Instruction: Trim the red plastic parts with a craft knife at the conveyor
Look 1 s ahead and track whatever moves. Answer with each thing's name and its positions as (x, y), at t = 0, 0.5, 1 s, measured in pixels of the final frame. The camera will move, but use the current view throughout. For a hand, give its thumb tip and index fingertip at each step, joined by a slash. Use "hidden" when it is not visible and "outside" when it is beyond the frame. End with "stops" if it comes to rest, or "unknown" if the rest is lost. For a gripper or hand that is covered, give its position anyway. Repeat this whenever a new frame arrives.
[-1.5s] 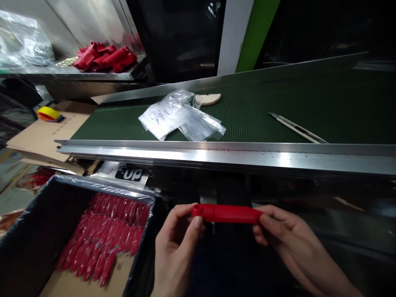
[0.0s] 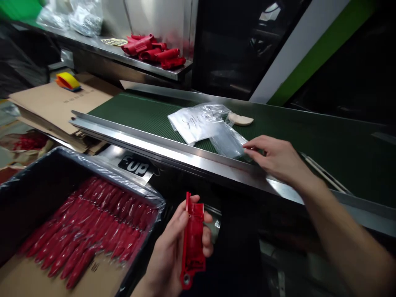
red plastic part: (193, 239) (178, 237) (185, 225)
small clear plastic bag: (230, 142) (225, 142) (235, 175)
left hand: (189, 210)/(199, 199) (171, 207)/(185, 197) (209, 229)/(191, 206)
right hand: (248, 152)/(242, 151) (232, 145)/(234, 148) (232, 174)/(230, 170)

